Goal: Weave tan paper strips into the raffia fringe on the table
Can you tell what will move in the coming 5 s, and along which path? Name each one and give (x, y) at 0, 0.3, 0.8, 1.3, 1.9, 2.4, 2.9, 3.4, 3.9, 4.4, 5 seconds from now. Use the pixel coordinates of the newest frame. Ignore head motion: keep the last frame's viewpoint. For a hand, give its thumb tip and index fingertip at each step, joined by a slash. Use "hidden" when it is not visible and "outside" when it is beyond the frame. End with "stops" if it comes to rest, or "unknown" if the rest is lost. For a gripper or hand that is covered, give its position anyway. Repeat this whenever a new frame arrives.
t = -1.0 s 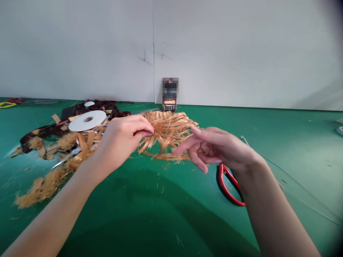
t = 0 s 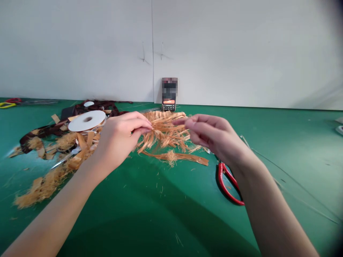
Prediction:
tan ribbon strip with frayed end: (154, 133) (152, 133) (160, 138) (154, 134) (153, 134) (156, 136) (156, 132) (158, 139) (157, 138) (153, 132) (157, 138)
left hand: (150, 126)/(154, 131) (149, 125)/(153, 130) (152, 129)/(158, 136) (149, 126)/(154, 131) (148, 128)/(151, 134) (148, 129)/(154, 134) (144, 128)/(154, 132) (145, 129)/(155, 138) (145, 129)/(153, 136) (145, 125)/(150, 131) (143, 133)/(152, 143)
right hand: (186, 125)/(181, 127) (181, 135)/(181, 143) (182, 131)/(179, 132) (211, 100)/(197, 117) (186, 123)/(187, 140) (182, 127)/(187, 137) (189, 123)/(179, 132) (189, 123)/(181, 108) (218, 97)/(204, 127) (174, 138)/(190, 148) (212, 101)/(207, 115)

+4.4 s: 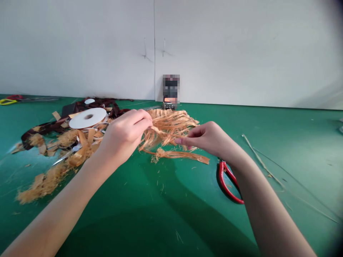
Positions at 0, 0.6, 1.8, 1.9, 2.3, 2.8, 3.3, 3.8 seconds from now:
tan ribbon strip with frayed end: (155, 129) (159, 136) (161, 135) (161, 136) (165, 143) (159, 144) (175, 160) (167, 152)
left hand: (146, 122)/(152, 129) (145, 131)/(154, 141) (152, 129)/(155, 137) (154, 130)/(156, 137) (158, 137)/(159, 143) (140, 136)/(152, 147) (162, 157)/(184, 143) (157, 147)/(176, 123)
right hand: (176, 136)/(192, 146) (215, 98)/(210, 113) (183, 123)/(205, 137) (185, 122)/(209, 137) (200, 117)/(216, 134) (196, 123)/(192, 117) (182, 127)/(166, 114) (169, 139)/(161, 117)

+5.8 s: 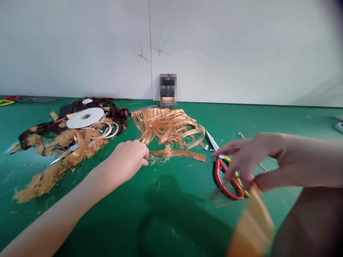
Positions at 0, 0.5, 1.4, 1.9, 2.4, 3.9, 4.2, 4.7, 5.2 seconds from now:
tan ribbon strip with frayed end: (186, 166) (210, 166) (202, 154) (166, 135) (167, 135) (173, 137) (182, 126) (181, 133) (211, 112)
left hand: (147, 159)/(145, 165) (167, 153)/(168, 157) (95, 136)/(101, 137) (162, 125)/(150, 120) (175, 137)/(171, 132) (176, 146)/(163, 142) (158, 153)/(159, 148) (181, 144)/(178, 143) (161, 152)/(153, 166)

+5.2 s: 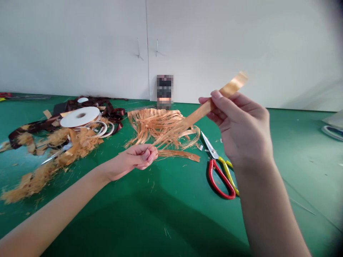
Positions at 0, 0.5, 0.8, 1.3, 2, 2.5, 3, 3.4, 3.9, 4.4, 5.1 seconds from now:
tan ribbon strip with frayed end: (201, 112) (207, 108) (197, 111) (201, 112) (197, 118) (182, 129) (191, 121) (205, 112) (181, 127) (166, 129) (168, 136)
left hand: (154, 151)/(146, 164) (148, 145)/(152, 147) (178, 130)/(192, 134) (164, 146)/(169, 150) (147, 158)/(149, 157) (173, 144)/(175, 157) (157, 150)/(146, 164) (146, 159)/(139, 173) (175, 144)/(174, 149) (169, 129)/(169, 130) (166, 139)/(167, 135)
right hand: (216, 92)/(212, 96) (207, 98)/(204, 102) (195, 105)/(191, 106) (203, 104)/(199, 104) (198, 110)/(199, 110) (177, 124)/(177, 125) (186, 119)/(185, 115) (206, 103)/(210, 100) (179, 115)/(178, 121) (167, 139)/(167, 141) (172, 142)/(178, 149)

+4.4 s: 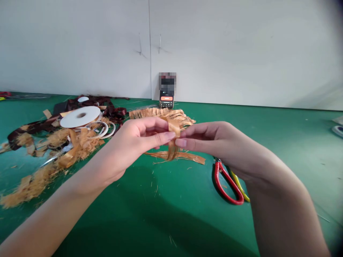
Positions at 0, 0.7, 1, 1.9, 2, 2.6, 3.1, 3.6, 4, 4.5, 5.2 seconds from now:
tan ribbon strip with frayed end: (174, 133) (176, 140) (177, 142) (182, 158) (177, 157) (177, 155) (178, 157) (177, 158) (179, 158) (177, 161) (177, 158)
left hand: (178, 134)/(177, 134) (174, 145)/(174, 138) (175, 145)/(178, 139) (176, 146)/(175, 147) (174, 144)/(171, 143) (180, 150)/(177, 143) (181, 154)/(181, 145) (179, 154)/(180, 143) (180, 156)/(182, 140) (178, 155)/(183, 140) (172, 156)/(178, 144)
right hand: (176, 145)/(176, 147) (181, 148)/(188, 155) (187, 136)/(181, 114) (181, 158)/(176, 164) (180, 157)/(175, 167) (182, 153)/(177, 166) (182, 156)/(175, 167) (182, 157)/(178, 166) (182, 157)/(178, 169) (181, 161)/(175, 170) (185, 159)/(183, 172)

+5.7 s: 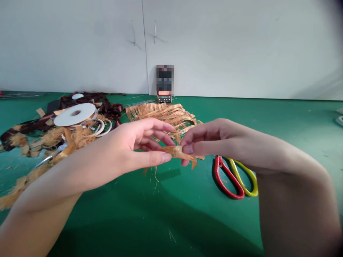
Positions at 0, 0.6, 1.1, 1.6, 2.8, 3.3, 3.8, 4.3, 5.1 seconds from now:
tan ribbon strip with frayed end: (176, 151) (176, 150) (176, 153) (172, 143) (168, 139) (170, 139) (164, 158) (168, 145) (169, 145)
left hand: (173, 153)/(176, 132) (177, 144)/(176, 134) (175, 145)/(176, 134) (156, 121)/(149, 121) (174, 144)/(175, 131) (174, 143)/(173, 129) (173, 145)/(175, 132) (175, 145)/(175, 127) (174, 149)/(178, 129)
right hand: (185, 151)/(182, 162) (183, 150)/(182, 159) (181, 137)/(178, 134) (174, 139)/(175, 122) (170, 138)/(173, 137) (184, 120)/(190, 110) (177, 139)/(170, 141) (178, 141)/(172, 141) (181, 143)/(171, 145)

